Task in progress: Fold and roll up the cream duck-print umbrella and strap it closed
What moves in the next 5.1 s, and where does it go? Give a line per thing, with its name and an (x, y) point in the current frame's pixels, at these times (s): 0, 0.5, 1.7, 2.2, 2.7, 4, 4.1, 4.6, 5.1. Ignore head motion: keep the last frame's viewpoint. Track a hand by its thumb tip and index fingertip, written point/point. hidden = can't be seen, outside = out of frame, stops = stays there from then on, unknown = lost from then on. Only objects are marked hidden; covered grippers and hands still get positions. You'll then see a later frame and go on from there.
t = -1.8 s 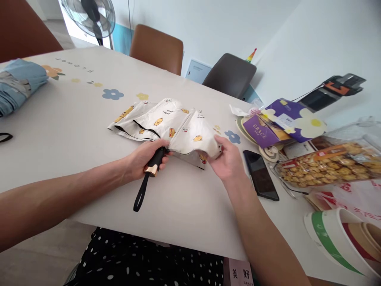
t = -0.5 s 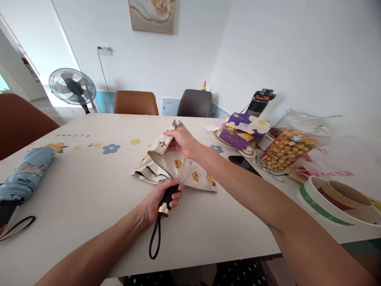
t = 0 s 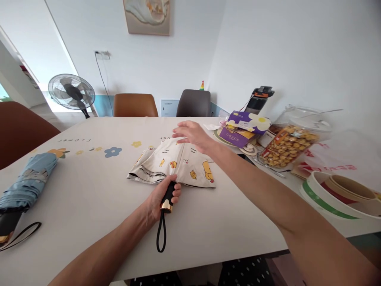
cream duck-print umbrella: (174, 164) (178, 163) (180, 161) (183, 162) (191, 160) (202, 171) (204, 174) (201, 170) (213, 174)
left hand: (177, 175)/(174, 187) (178, 177)/(174, 188) (181, 182)/(178, 185) (180, 181)/(176, 190) (180, 186)/(174, 204) (188, 190)/(190, 194) (191, 195)/(192, 198) (188, 190)/(178, 197) (191, 203)/(180, 209)
right hand: (175, 130)/(178, 126) (208, 161)/(212, 164) (185, 165)/(183, 160) (187, 145)/(184, 147) (167, 172)/(175, 178) (203, 137)/(202, 130) (202, 138)/(200, 130) (230, 124)/(231, 127) (257, 140)/(248, 144)

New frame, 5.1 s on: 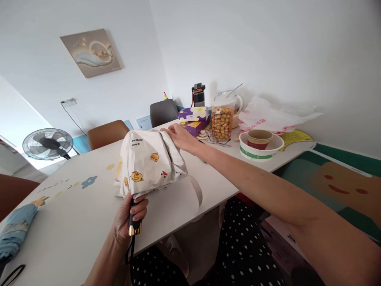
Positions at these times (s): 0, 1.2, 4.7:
cream duck-print umbrella: (146, 164) (147, 173) (138, 177)
left hand: (137, 190)/(133, 198) (144, 189)/(142, 201) (132, 207)/(126, 218)
right hand: (162, 130)/(168, 134) (129, 145)/(128, 144) unknown

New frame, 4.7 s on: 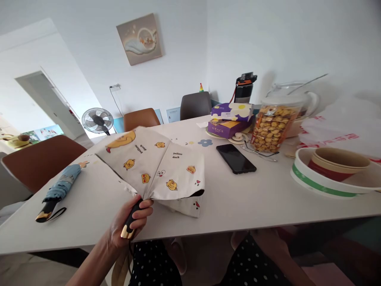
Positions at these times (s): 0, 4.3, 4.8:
cream duck-print umbrella: (154, 168) (160, 177) (164, 178)
left hand: (142, 196)/(135, 205) (149, 189)/(149, 198) (155, 192)/(151, 199)

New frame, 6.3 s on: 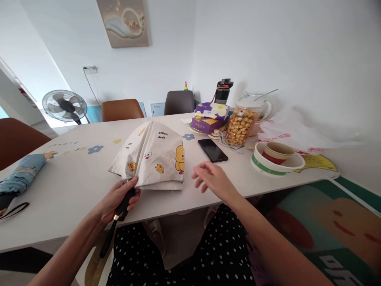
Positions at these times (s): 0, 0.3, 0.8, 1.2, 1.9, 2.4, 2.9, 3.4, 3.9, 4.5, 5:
cream duck-print umbrella: (146, 157) (144, 160) (141, 161) (143, 161) (143, 157) (138, 157) (139, 161) (140, 160) (137, 161) (138, 161) (132, 155)
left hand: (138, 177)/(136, 192) (140, 181)/(138, 193) (139, 180)/(138, 194) (136, 181)/(135, 193) (138, 177)/(137, 186) (140, 177)/(138, 191) (133, 174)/(133, 184) (131, 174)/(131, 186) (132, 176)/(134, 186) (132, 173)/(132, 187) (121, 174)/(117, 185)
right hand: (193, 168)/(196, 174) (171, 174)/(175, 179) (170, 176)/(171, 185) (171, 176)/(174, 186) (175, 164)/(175, 176) (109, 136)/(108, 144) (177, 155)/(179, 160) (173, 154)/(176, 161) (132, 122)/(131, 125) (130, 131)/(135, 127) (169, 141)/(171, 140)

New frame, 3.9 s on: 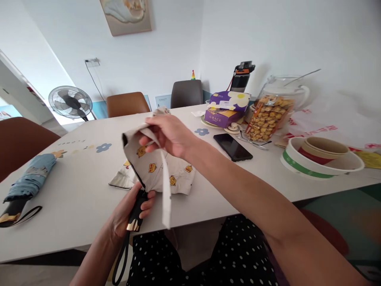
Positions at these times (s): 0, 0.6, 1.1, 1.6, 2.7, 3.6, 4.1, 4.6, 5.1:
cream duck-print umbrella: (152, 165) (151, 163) (144, 157) (146, 152) (147, 163) (146, 151) (153, 154) (166, 158) (161, 160)
left hand: (146, 181)/(149, 193) (145, 177)/(146, 193) (133, 179)/(130, 191) (136, 181)/(131, 198) (141, 183)/(147, 193) (133, 181)/(126, 201) (144, 170)/(137, 192) (157, 181)/(151, 195) (152, 178)/(143, 198)
right hand: (145, 119)/(144, 123) (141, 129)/(147, 124) (185, 139)/(185, 138) (182, 135)/(183, 144) (157, 140)/(154, 140) unknown

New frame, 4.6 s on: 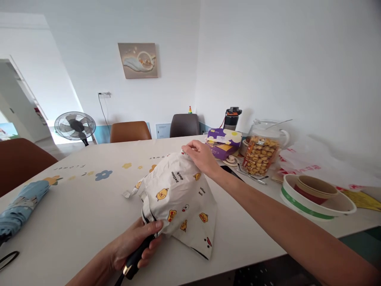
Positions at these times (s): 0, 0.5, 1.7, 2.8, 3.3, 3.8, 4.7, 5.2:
cream duck-print umbrella: (174, 195) (169, 197) (146, 181) (141, 184) (137, 172) (140, 167) (153, 161) (160, 157)
left hand: (163, 220)/(155, 239) (157, 216)/(147, 242) (129, 189)/(127, 215) (141, 199)/(148, 208) (143, 206)/(141, 226) (152, 210)/(152, 209) (135, 195)/(129, 178) (144, 194)/(127, 178)
right hand: (184, 146)/(186, 153) (180, 139)/(182, 145) (170, 172)/(169, 176) (144, 156)/(141, 157) (136, 196)/(135, 210) unknown

